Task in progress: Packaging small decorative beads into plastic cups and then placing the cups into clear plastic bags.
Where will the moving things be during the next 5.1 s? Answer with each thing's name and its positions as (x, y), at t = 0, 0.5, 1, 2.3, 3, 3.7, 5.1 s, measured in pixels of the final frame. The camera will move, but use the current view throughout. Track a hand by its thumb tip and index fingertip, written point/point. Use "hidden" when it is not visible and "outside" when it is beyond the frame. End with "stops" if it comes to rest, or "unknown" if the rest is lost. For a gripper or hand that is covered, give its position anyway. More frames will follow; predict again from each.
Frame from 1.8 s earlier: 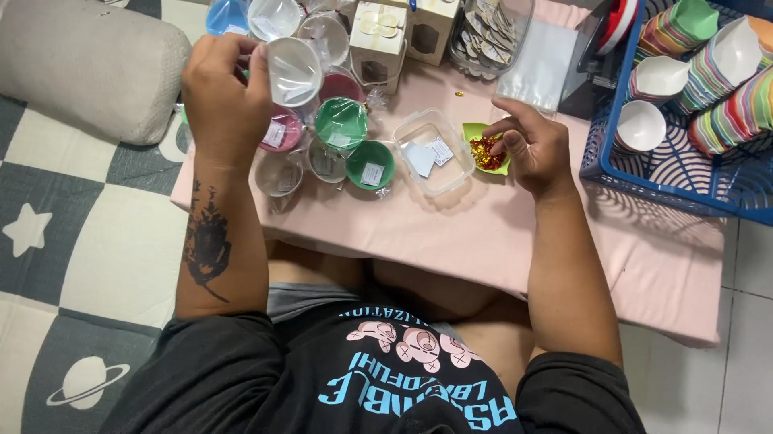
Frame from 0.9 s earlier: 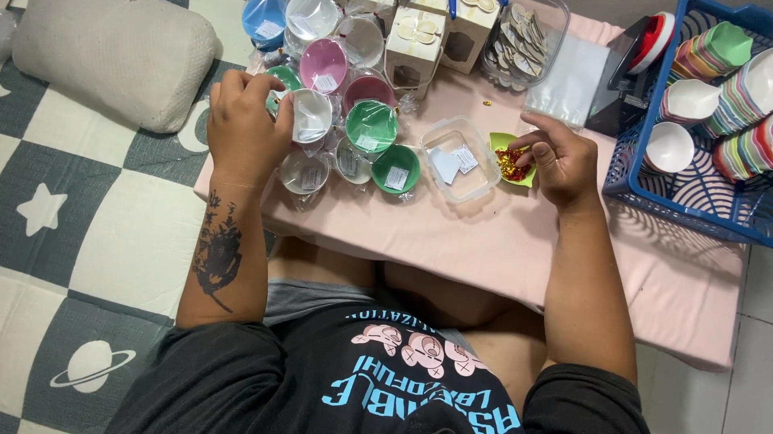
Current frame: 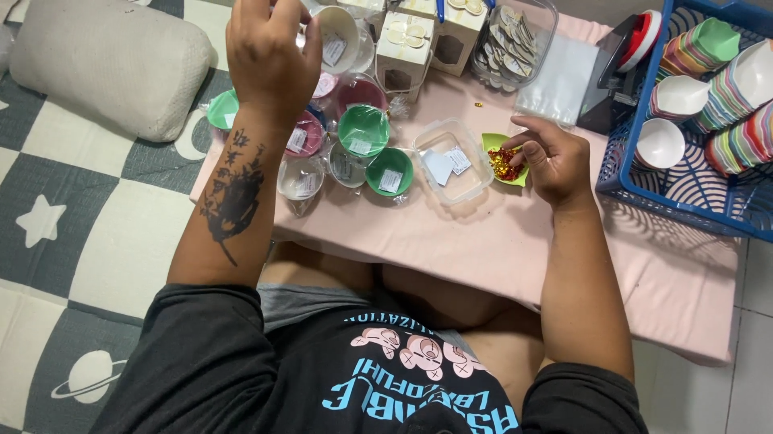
bagged white cup with label: (333, 40) (354, 45) stops
clear plastic bag: hidden hidden hidden (562, 80) (552, 105) (528, 119) (521, 149)
left hand: (311, 14)/(297, 24) (352, 26)/(336, 21) (334, 36)/(323, 20) (502, 133)/(501, 126) (504, 138)/(499, 133) (510, 149)/(522, 104) (516, 148)/(519, 146)
right hand: (527, 142)/(514, 121) (526, 141)/(514, 122) (525, 141)/(513, 122) (542, 146)/(531, 119) (546, 115)/(549, 123) (517, 135)/(521, 131) (529, 129)/(536, 144)

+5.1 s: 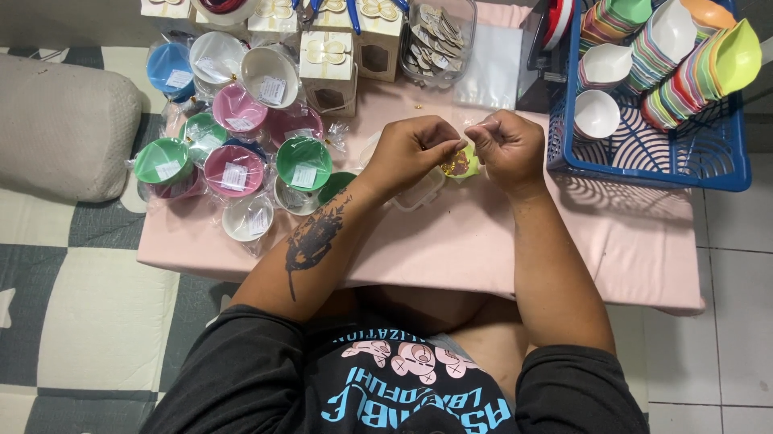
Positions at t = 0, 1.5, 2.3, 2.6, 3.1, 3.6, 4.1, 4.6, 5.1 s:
clear plastic bag: (464, 147) (447, 112) (437, 101) (436, 122) (414, 103) (393, 100) (398, 104) stops
small white plastic cup: (597, 115) (597, 115) (597, 115) (597, 115) (597, 115) (597, 115) (592, 112) (587, 112) (601, 77)
left hand: (459, 146)/(461, 143) (437, 103)/(441, 112) (426, 93)/(447, 111) (406, 88)/(440, 72) (428, 104)/(414, 54) (415, 99)/(392, 50) (424, 106)/(405, 58) (424, 105)/(406, 57) (385, 85)/(391, 53)
right hand: (468, 124)/(479, 137) (470, 136)/(457, 111) (443, 179)/(446, 115) (449, 150)/(450, 112) (434, 169)/(413, 136) (464, 143)/(462, 128) (579, 126)/(591, 110) (599, 129)/(592, 107) (600, 107)/(593, 103)

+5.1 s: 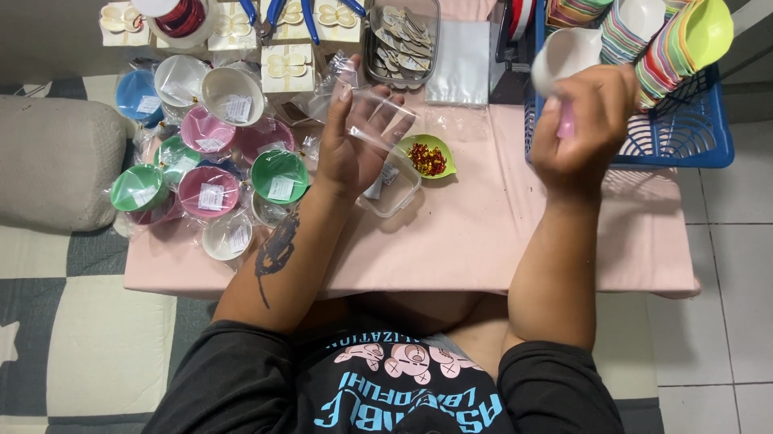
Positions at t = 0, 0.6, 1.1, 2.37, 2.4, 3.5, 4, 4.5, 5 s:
clear plastic bag: (366, 112) (371, 120) (374, 109) (398, 127) (398, 125) (380, 113) (335, 97) (344, 102) (344, 102)
small white plastic cup: (556, 68) (423, 143) (403, 131) (396, 126) (396, 125) (375, 111) (329, 95) (338, 100) (338, 99)
left hand: (346, 93)/(352, 60) (346, 93)/(366, 66) (378, 103)/(392, 70) (406, 137)/(400, 71) (408, 139)/(401, 72) (399, 117)/(377, 63) (349, 96)/(312, 49) (357, 101)/(324, 53) (353, 102)/(323, 52)
right hand: (559, 98)/(554, 94) (448, 164)/(443, 163) (414, 159)/(415, 147) (416, 159)/(415, 144) (417, 157)/(417, 141) (414, 145)/(422, 141) (390, 171)/(388, 159) (372, 195)/(370, 160) (378, 168)/(386, 167)

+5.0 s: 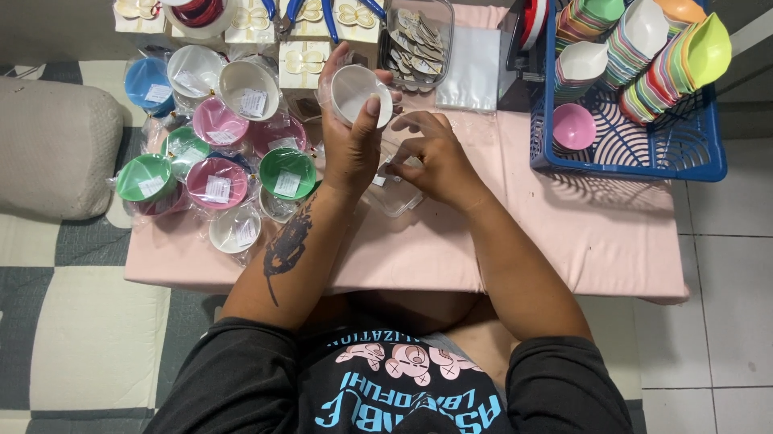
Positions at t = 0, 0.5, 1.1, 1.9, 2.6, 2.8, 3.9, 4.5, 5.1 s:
clear plastic bag: (362, 100) (373, 106) (363, 102) (384, 107) (401, 110) (406, 110) (412, 116) (427, 132) (425, 136)
small white plastic cup: (360, 96) (367, 98) (356, 92) (380, 102) (397, 106) (401, 108) (406, 115) (423, 132) (420, 138)
small white paper label: (394, 167) (396, 165) (412, 146) (422, 129) (418, 118) (414, 118) (413, 124) (431, 131) hidden
left hand: (374, 100)/(343, 49) (348, 103)/(359, 50) (324, 100)/(346, 45) (353, 103)/(367, 58) (381, 99)/(385, 71) (385, 98)/(394, 78) (435, 141)/(383, 70) (450, 152)/(436, 94) (433, 156)/(429, 114)
right hand: (387, 167)/(395, 166) (393, 167)/(394, 165) (416, 152)/(414, 147) (442, 127)/(434, 127) (450, 122)/(438, 116) (423, 127)/(422, 121) (438, 120)/(440, 116) (456, 116)/(455, 115) (445, 120)/(436, 119)

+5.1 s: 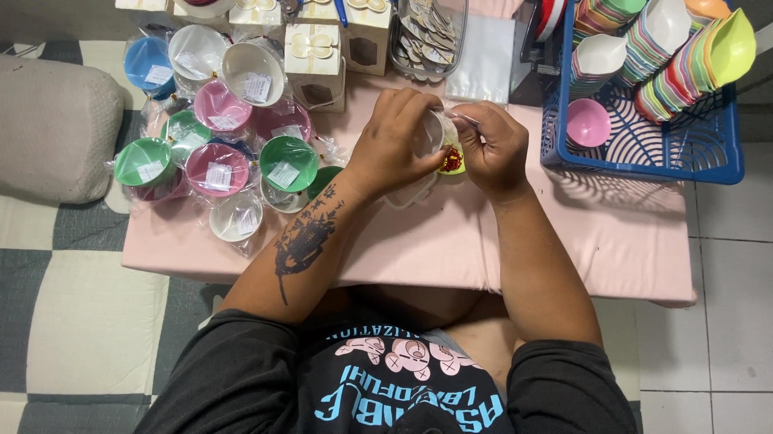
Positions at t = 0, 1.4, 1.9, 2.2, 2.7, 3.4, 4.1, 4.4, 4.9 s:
small white plastic cup: (429, 131) (421, 127) (424, 128) (423, 130) (425, 134) (425, 137) (428, 141) (428, 143) (430, 147)
left hand: (441, 150)/(439, 106) (435, 129)/(426, 97) (440, 134)/(432, 104) (438, 136)/(431, 104) (433, 140)/(431, 112) (435, 142)/(431, 116) (438, 150)/(435, 118) (442, 152)/(437, 120) (444, 155)/(439, 122)
right hand: (456, 113)/(447, 112) (457, 122)/(457, 116) (447, 122)/(444, 112) (447, 125)/(445, 104) (449, 121)/(444, 106) (445, 123)/(440, 109) (442, 122)/(436, 107) stops

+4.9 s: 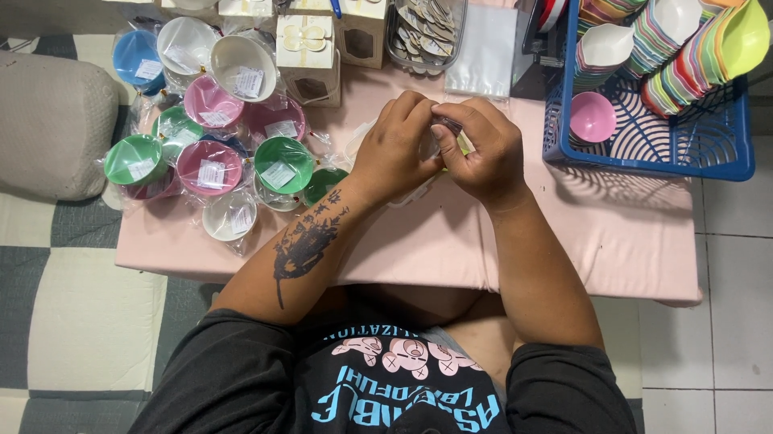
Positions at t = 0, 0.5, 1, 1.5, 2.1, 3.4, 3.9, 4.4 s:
clear plastic bag: (430, 139) (434, 145) (432, 134) (433, 129) (429, 109) (427, 128) stops
small white plastic cup: (428, 143) (431, 151) (430, 139) (428, 135) (421, 111) (420, 136) (413, 133) (421, 137)
left hand: (442, 152)/(437, 117) (444, 158)/(440, 128) (439, 151)/(437, 116) (438, 149)/(438, 115) (447, 139)/(421, 71) (419, 140)/(416, 124) (434, 134)/(412, 121) (427, 130)/(413, 123)
right hand: (435, 121)/(431, 107) (434, 124)/(433, 110) (442, 110)/(441, 105) (459, 104)/(467, 103) (470, 98)/(470, 106) (436, 130)/(441, 126) (433, 150)/(455, 79) (431, 128)/(437, 127)

